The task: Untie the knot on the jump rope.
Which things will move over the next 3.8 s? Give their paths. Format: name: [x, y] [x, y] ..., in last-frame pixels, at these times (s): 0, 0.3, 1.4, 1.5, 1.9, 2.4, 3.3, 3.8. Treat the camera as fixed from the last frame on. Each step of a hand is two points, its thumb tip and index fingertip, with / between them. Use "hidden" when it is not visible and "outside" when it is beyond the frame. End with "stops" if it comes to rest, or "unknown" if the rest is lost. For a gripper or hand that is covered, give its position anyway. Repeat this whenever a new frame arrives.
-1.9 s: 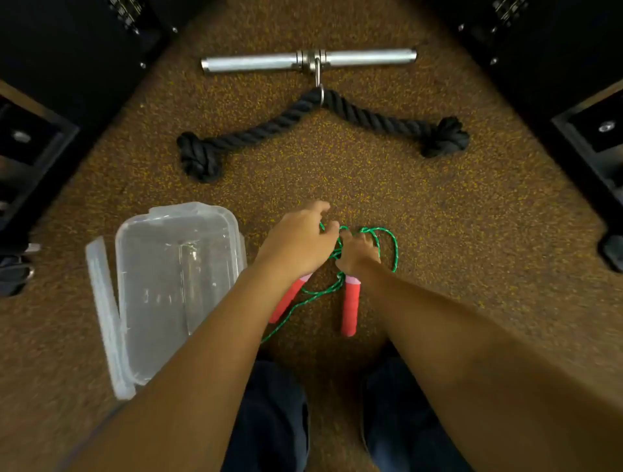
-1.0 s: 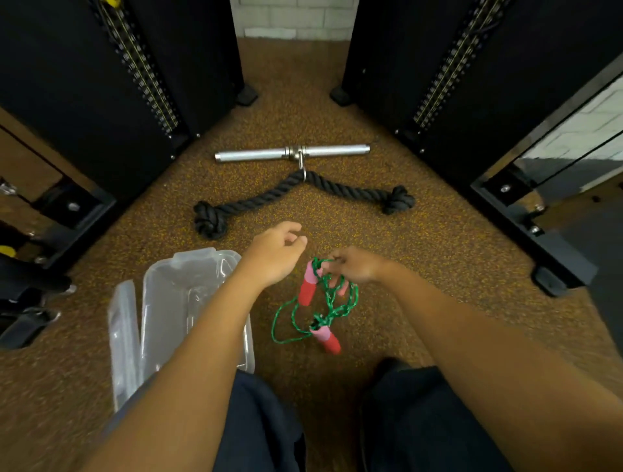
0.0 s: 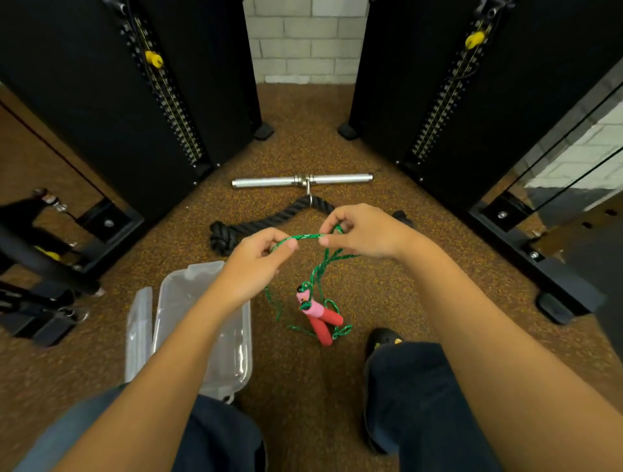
green jump rope with red and pink handles: [313, 287] [299, 284] [293, 266] [291, 266] [290, 272] [297, 274] [290, 267] [296, 265]
left hand: [297, 240]/[299, 249] [296, 226]/[298, 241] [265, 181]/[276, 202] [261, 170]/[274, 188] [259, 173]/[309, 208] [286, 232]/[291, 246] [299, 250]/[281, 229] [227, 184]/[223, 180]
right hand: [318, 240]/[321, 237] [318, 244]/[323, 247] [313, 230]/[317, 188] [293, 262]/[289, 215] [283, 201]/[279, 222] [332, 165]/[321, 163] [293, 259]/[303, 276] [353, 314]/[369, 321]

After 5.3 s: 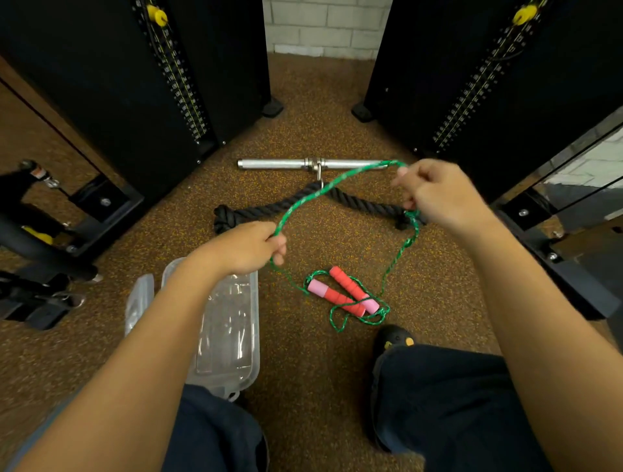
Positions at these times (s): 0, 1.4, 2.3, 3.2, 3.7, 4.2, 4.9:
green jump rope with red and pink handles: [341, 292] [331, 279] [316, 271] [328, 263] [302, 251] [321, 261] [315, 263]
left hand: [287, 236]/[286, 253] [318, 195]/[330, 212] [321, 226]/[334, 230] [348, 248]/[340, 244] [270, 229]/[286, 207] [304, 215]/[304, 225] [296, 228]/[299, 246]
right hand: [394, 168]/[388, 182] [327, 253]/[327, 242] [346, 209]/[345, 180] [346, 188]/[332, 201] [385, 231]/[386, 232] [309, 223]/[311, 232] [339, 185]/[337, 196]

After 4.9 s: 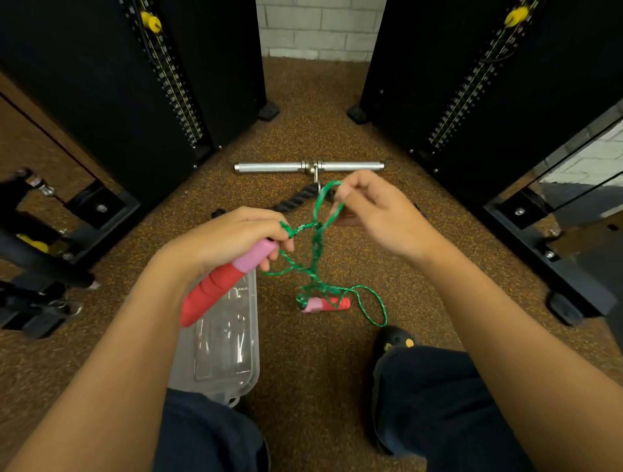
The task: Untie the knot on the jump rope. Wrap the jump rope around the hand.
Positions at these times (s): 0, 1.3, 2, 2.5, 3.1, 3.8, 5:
green jump rope with red and pink handles: [313, 268] [319, 222] [310, 262] [305, 253] [300, 261] [311, 267] [299, 258]
left hand: [293, 232]/[296, 250] [281, 255]/[283, 273] [341, 240]/[370, 262] [283, 169]/[316, 170] [315, 195]/[331, 227] [309, 182]/[364, 200] [326, 194]/[350, 257]
right hand: [335, 189]/[334, 199] [354, 181]/[356, 196] [335, 184]/[327, 188] [315, 213]/[320, 237] [295, 244]/[306, 248] [312, 216]/[321, 251] [314, 226]/[344, 215]

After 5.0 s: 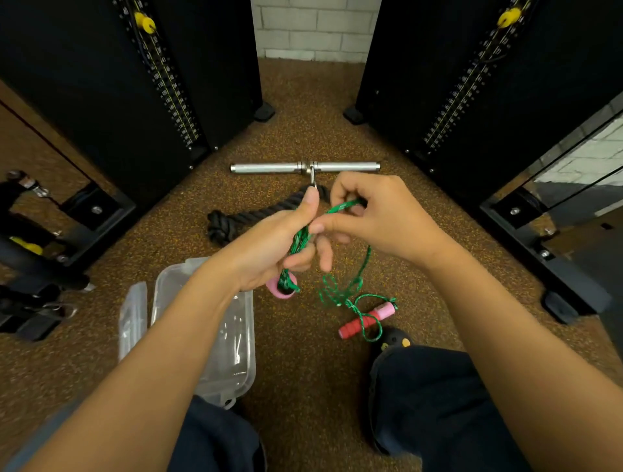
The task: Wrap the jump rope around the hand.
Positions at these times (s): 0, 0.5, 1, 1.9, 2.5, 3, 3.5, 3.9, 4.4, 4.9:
green jump rope with red and pink handles: [292, 258] [293, 260] [284, 255] [302, 269] [284, 259] [288, 278] [278, 230] [308, 268] [291, 258] [277, 239]
left hand: [319, 194]/[343, 257] [283, 159]/[293, 185] [287, 182]/[308, 179] [284, 158]/[338, 189] [282, 173]/[319, 229] [311, 183]/[295, 234] [279, 174]/[303, 175] [324, 199]/[318, 255] [329, 212]/[324, 265] [260, 153]/[282, 160]
right hand: [307, 226]/[337, 215] [301, 209]/[303, 233] [288, 252]/[294, 254] [304, 195]/[321, 233] [279, 244]/[290, 242] [319, 191]/[337, 214] [300, 254]/[298, 256] [308, 236]/[313, 231] [303, 217]/[321, 203] [315, 242]/[313, 247]

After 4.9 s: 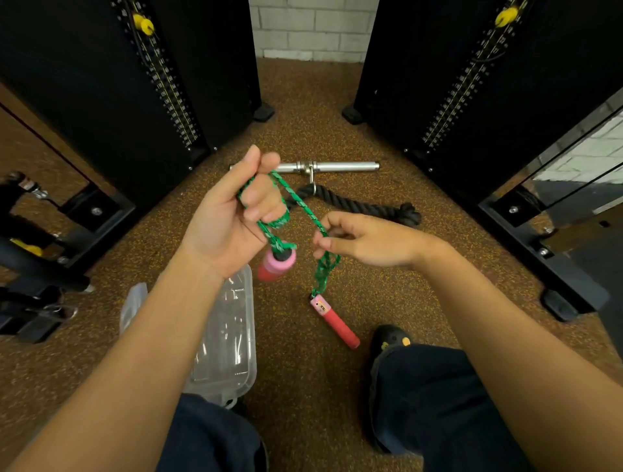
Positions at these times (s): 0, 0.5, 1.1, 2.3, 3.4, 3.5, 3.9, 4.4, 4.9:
green jump rope with red and pink handles: [276, 239] [287, 216] [268, 194] [257, 182] [313, 247] [315, 247] [318, 247] [271, 195] [320, 249]
left hand: [260, 154]/[282, 161] [316, 227]/[292, 235] [295, 179]/[304, 192] [283, 177]/[296, 187] [328, 199]/[361, 227] [332, 196]/[359, 248] [308, 175]/[309, 201] [295, 195]/[312, 181] [343, 198]/[362, 233]
right hand: [315, 242]/[312, 247] [316, 220]/[310, 222] [308, 247]/[315, 253] [318, 226]/[314, 212] [313, 236]/[330, 229] [320, 236]/[349, 218] [323, 203]/[329, 220] [292, 251]/[298, 253] [322, 207]/[337, 214]

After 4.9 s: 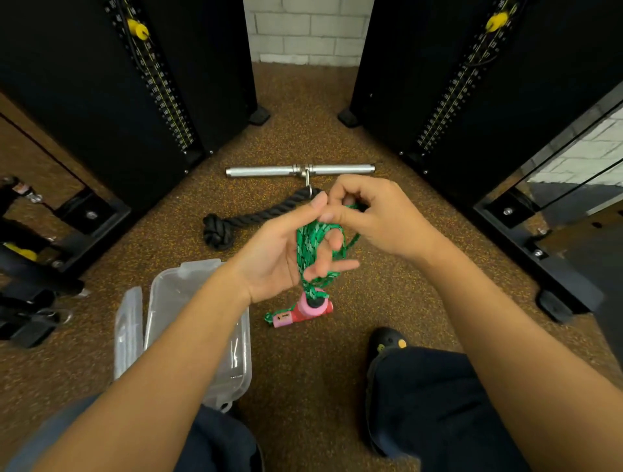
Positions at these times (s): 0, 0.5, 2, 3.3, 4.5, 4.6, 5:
green jump rope with red and pink handles: [311, 251] [275, 213] [277, 200] [244, 190] [266, 193] [259, 205] [254, 219]
left hand: [333, 201]/[352, 235] [270, 174]/[297, 170] [305, 220]/[317, 190] [272, 188]/[258, 207] [292, 192]/[303, 202] [281, 184]/[296, 186] [257, 178]/[277, 179]
right hand: [313, 209]/[329, 216] [286, 249]/[296, 257] [314, 244]/[304, 224] [374, 197]/[383, 201] [329, 211]/[327, 229] [329, 209]/[328, 228] [316, 252]/[325, 261]

